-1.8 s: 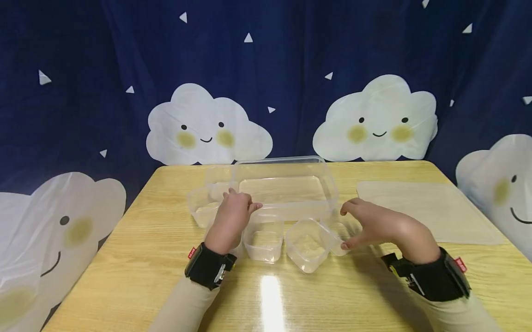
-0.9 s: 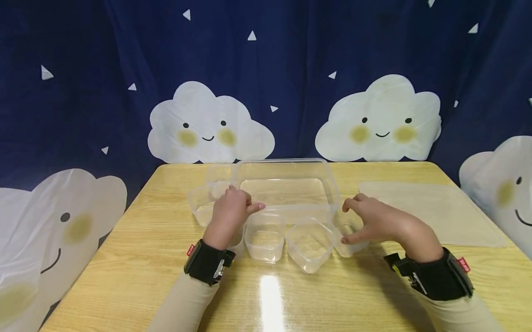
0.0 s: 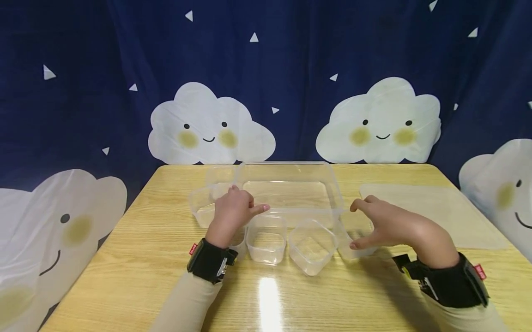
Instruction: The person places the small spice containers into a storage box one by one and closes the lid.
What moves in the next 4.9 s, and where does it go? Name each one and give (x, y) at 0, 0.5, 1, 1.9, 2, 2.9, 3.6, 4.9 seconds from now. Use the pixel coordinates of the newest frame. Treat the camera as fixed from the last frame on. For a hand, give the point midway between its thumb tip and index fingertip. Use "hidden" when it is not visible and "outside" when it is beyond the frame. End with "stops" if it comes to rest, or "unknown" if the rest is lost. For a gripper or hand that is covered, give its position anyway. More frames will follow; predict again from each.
small clear plastic container: (357, 234) (371, 209) (343, 176) (317, 184) stops
right hand: (352, 230) (366, 200) (341, 170) (313, 182) (313, 182) (314, 180) (316, 183) (309, 243)

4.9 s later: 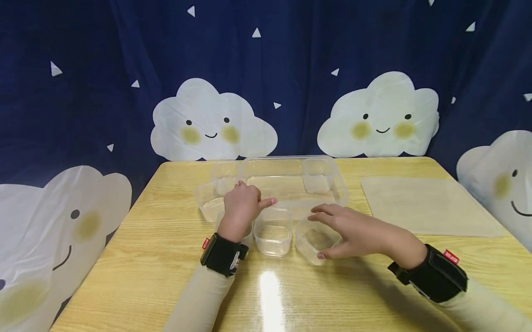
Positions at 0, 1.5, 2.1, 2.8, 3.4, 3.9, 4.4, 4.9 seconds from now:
small clear plastic container: (318, 239) (350, 218) (348, 182) (336, 178) (335, 197) (334, 202) stops
right hand: (315, 234) (349, 212) (347, 177) (340, 178) (339, 194) (344, 205) stops

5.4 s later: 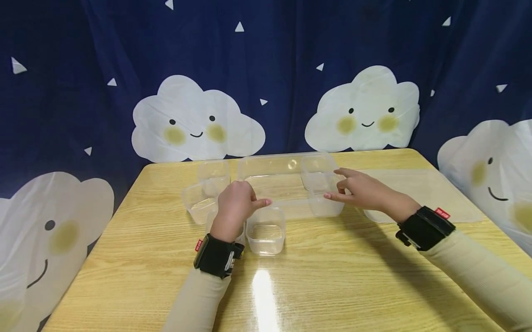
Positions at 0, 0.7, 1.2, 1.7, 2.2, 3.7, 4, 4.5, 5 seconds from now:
small clear plastic container: (266, 231) (266, 231) (266, 231) (278, 231) (304, 236) (311, 217) (317, 190) (306, 168) (287, 163)
right hand: (338, 200) (337, 198) (294, 218) (295, 231) (315, 231) (322, 221) (327, 198) (312, 173) (291, 167)

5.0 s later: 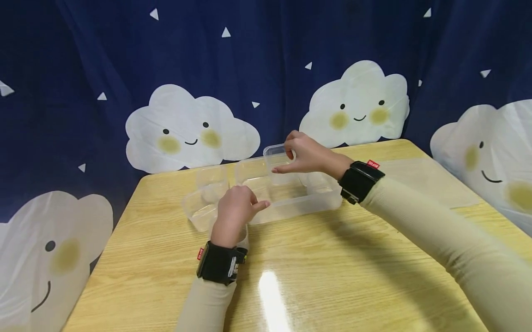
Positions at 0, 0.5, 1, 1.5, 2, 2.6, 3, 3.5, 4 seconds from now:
small clear plastic container: (282, 163) (282, 175) stops
right hand: (287, 167) (284, 177) (284, 180) (284, 178) (286, 177) (286, 177) (286, 177) (303, 154) (328, 161)

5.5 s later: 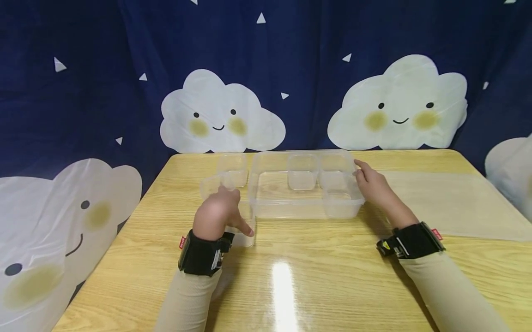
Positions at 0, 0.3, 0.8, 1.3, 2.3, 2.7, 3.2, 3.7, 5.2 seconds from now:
small clear plastic container: (239, 226) (239, 228) (246, 235) (263, 201) (294, 192) (296, 202) stops
left hand: (247, 215) (247, 221) (258, 228) (273, 196) (305, 180) (306, 192) (306, 192) (307, 193) (288, 184)

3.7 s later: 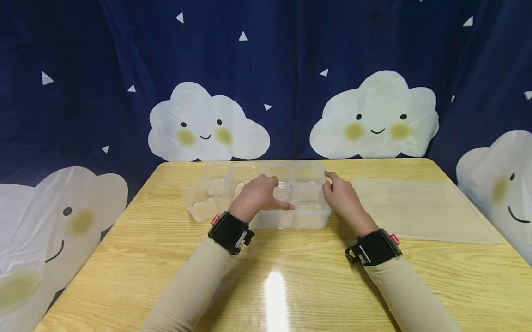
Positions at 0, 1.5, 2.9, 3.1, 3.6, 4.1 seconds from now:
left hand: (286, 198) (267, 189) (208, 195) stops

